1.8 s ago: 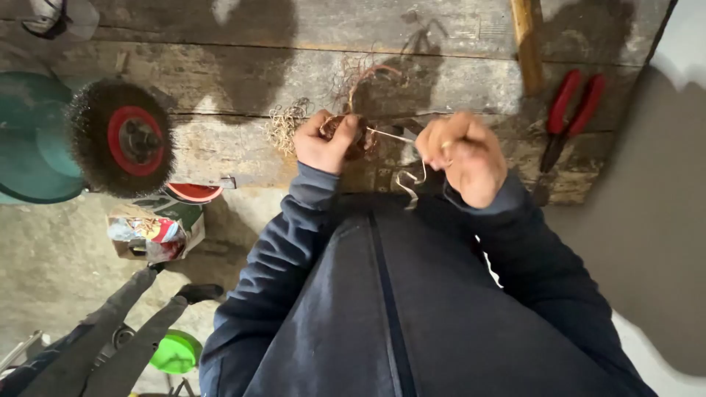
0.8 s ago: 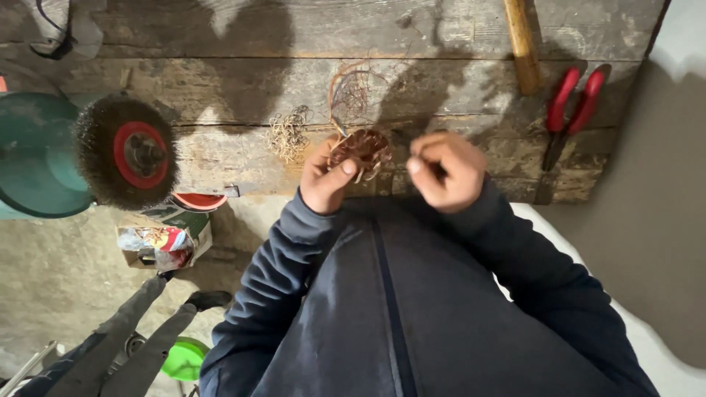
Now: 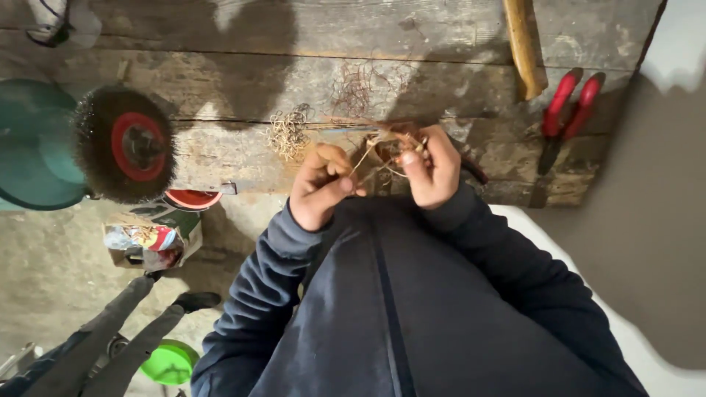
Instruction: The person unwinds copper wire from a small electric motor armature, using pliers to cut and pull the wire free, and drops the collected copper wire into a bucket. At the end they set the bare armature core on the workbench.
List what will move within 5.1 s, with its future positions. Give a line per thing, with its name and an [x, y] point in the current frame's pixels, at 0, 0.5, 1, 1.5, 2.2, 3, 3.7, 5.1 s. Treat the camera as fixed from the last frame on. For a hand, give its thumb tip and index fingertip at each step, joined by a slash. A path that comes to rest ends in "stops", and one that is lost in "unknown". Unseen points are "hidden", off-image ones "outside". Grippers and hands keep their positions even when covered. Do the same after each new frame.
copper wire coil with coloured leads: [395, 149] [409, 135] [415, 116] [398, 95] [389, 106] [401, 135] [402, 144] [434, 130]
long pale binding string: [364, 161] [354, 165] [329, 165] [360, 179] [381, 167] hidden hidden hidden
left hand: [348, 183]/[343, 168] [329, 190]/[314, 198] [286, 227]/[283, 223] [362, 286]/[337, 279] [434, 248]/[426, 228] [340, 187]/[314, 139] [356, 178]/[353, 160] [345, 122]/[338, 100]
right hand: [402, 152]/[404, 138] [420, 126]/[428, 114] [426, 99]/[426, 94] [405, 78]/[410, 78] [404, 109]/[384, 94] [425, 142]/[401, 118] [418, 151]/[397, 130] [458, 113]/[427, 114]

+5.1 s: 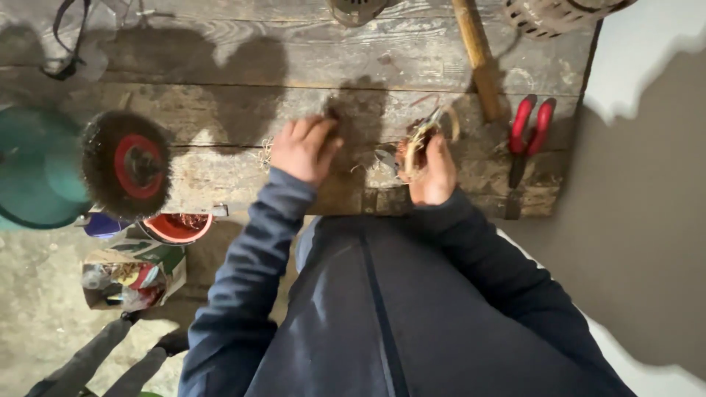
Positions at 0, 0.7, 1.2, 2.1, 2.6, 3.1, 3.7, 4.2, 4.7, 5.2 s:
copper wire coil with coloured leads: [419, 149] [384, 169] [373, 153] [371, 148] [379, 161] [379, 164] [386, 186] [394, 178] [416, 170] [404, 154]
long pale binding string: hidden hidden hidden [369, 179] hidden hidden [352, 188] [323, 208] [372, 187] [391, 192]
left hand: [338, 141]/[331, 121] [355, 202]/[375, 171] [368, 181]/[366, 171] [349, 170]/[358, 165] [368, 188]/[366, 186] [367, 197]/[365, 187] [355, 192]/[343, 182] [295, 222]/[317, 236] [310, 215]/[315, 235] [378, 263]/[376, 256]
right hand: [440, 133]/[412, 134] [410, 160]/[398, 138] [378, 177]/[388, 162] [414, 208]/[404, 213] [370, 194]/[380, 189] [415, 202]/[440, 183] [397, 212]/[396, 191] [398, 205]/[395, 185] [430, 196]/[418, 172] [440, 164]/[422, 156]

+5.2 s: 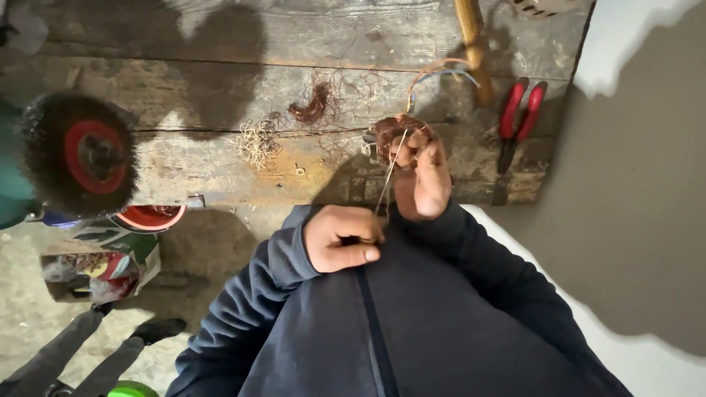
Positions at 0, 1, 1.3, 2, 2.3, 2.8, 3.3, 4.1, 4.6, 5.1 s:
copper wire coil with coloured leads: [399, 140] [356, 173] [340, 159] [318, 146] [271, 125] [353, 191] [360, 186] [316, 91] [311, 89] [363, 101]
long pale binding string: [387, 182] hidden hidden [384, 147] [393, 159] hidden hidden [321, 206] [383, 138] [409, 187]
left hand: [376, 257]/[373, 249] [267, 176]/[257, 161] [362, 187]/[336, 153] [319, 142]/[307, 126] [275, 131]/[257, 119] [360, 185]/[348, 167] [376, 200]/[359, 181] [292, 74]/[301, 74] [310, 107]/[297, 76] [359, 135]/[326, 75]
right hand: [437, 150]/[418, 142] [395, 186]/[356, 171] [356, 189]/[350, 161] [461, 225]/[453, 218] [514, 233]/[506, 233] unknown

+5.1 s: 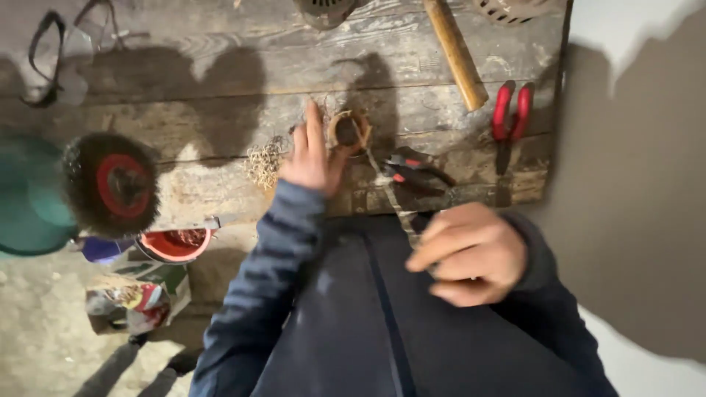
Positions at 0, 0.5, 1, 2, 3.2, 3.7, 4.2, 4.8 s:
red and black cutting pliers: [414, 173] [414, 160] [423, 185] [387, 180] [377, 187] [372, 178] [376, 177] [380, 180]
long pale binding string: [392, 198] [339, 165] [308, 221] [284, 237] [333, 154] [330, 151] [312, 145] [330, 145]
left hand: [351, 158]/[317, 108] [324, 203]/[327, 181] [324, 216]/[341, 197] [301, 229]/[323, 206] [336, 161]/[335, 153] [337, 153]/[347, 156] [329, 152]/[339, 154] [346, 156]/[346, 149]
right hand: [434, 281]/[444, 275] [411, 191]/[418, 147] [433, 209]/[413, 197] [412, 206]/[383, 183] [376, 214]/[379, 211] [383, 213]/[368, 195] [391, 207]/[368, 187] [385, 205]/[381, 200]

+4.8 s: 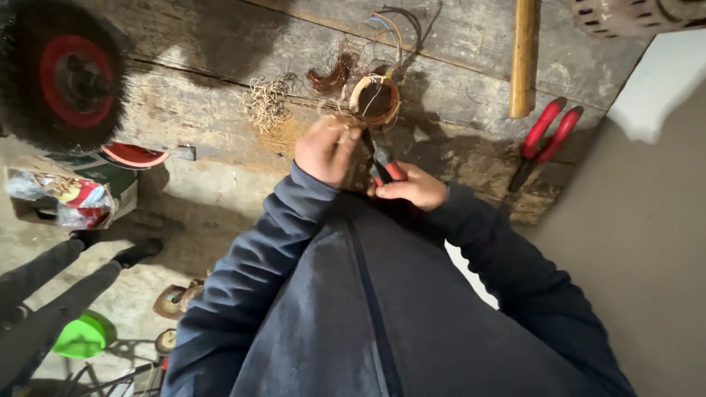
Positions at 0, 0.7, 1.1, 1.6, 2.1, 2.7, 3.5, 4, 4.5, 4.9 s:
red and black cutting pliers: [382, 163] [384, 155] [387, 155] [382, 161] [386, 155] [390, 156] [389, 157] [419, 156] [418, 174] [355, 240]
pile of pale string scraps: [264, 104] [264, 104] [264, 104] [264, 104] [264, 104] [264, 104] [264, 104] [267, 119] [282, 141] [360, 192]
long pale binding string: [340, 114] [348, 104] [338, 100] [345, 103] [343, 95] [343, 100] [370, 139] hidden hidden hidden
left hand: [355, 132]/[357, 123] [365, 119]/[356, 108] [337, 103]/[344, 106] [343, 112]/[346, 118] [332, 108]/[335, 115] [332, 114]/[336, 121] [373, 154]/[366, 158] [264, 137]/[246, 109] [264, 163]/[263, 147] [322, 234]/[321, 217]
right hand: [380, 192]/[376, 185] [375, 189]/[371, 178] [379, 188]/[374, 177] [371, 191]/[372, 181] [389, 196]/[374, 171] [396, 197]/[377, 175] [377, 179]/[383, 151] [431, 177]/[435, 152] [424, 176]/[431, 141] [294, 257]/[274, 222]

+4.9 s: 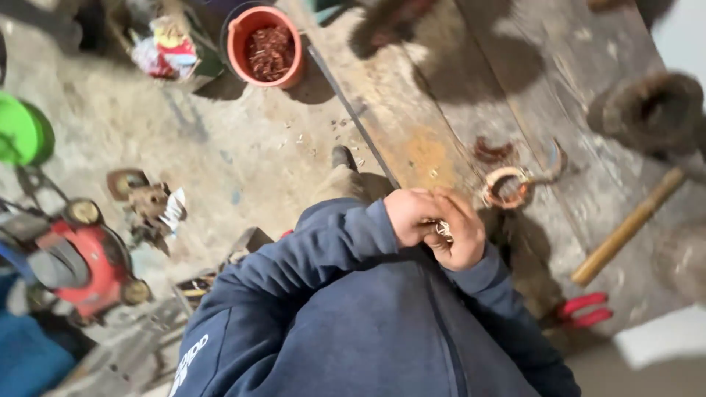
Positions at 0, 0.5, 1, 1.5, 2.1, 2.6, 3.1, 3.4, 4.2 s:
copper wire coil with coloured leads: [507, 187] [507, 187] [507, 187] [507, 187] [507, 187] [507, 187] [509, 197] [532, 221] [523, 231]
red and black cutting pliers: [487, 257] [401, 262] [401, 262] [401, 262] [401, 262] [542, 263] [632, 325] [646, 330] [699, 349]
pile of pale string scraps: [442, 229] [308, 176] hidden hidden hidden hidden hidden hidden hidden
left hand: [433, 232]/[451, 221] [302, 152]/[323, 137] [232, 141]/[240, 144] [270, 141]/[280, 137] [309, 134]/[316, 128] [474, 173]/[481, 156] [507, 186]/[522, 163] [518, 212]/[538, 202] [510, 217]/[528, 205]
right hand: [426, 229]/[441, 196] [293, 166]/[302, 157] [264, 188]/[268, 170] [317, 203]/[323, 191] [385, 186]/[394, 177] [489, 251]/[526, 250] [542, 276]/[574, 275] [539, 246]/[560, 238] [527, 242]/[533, 242]

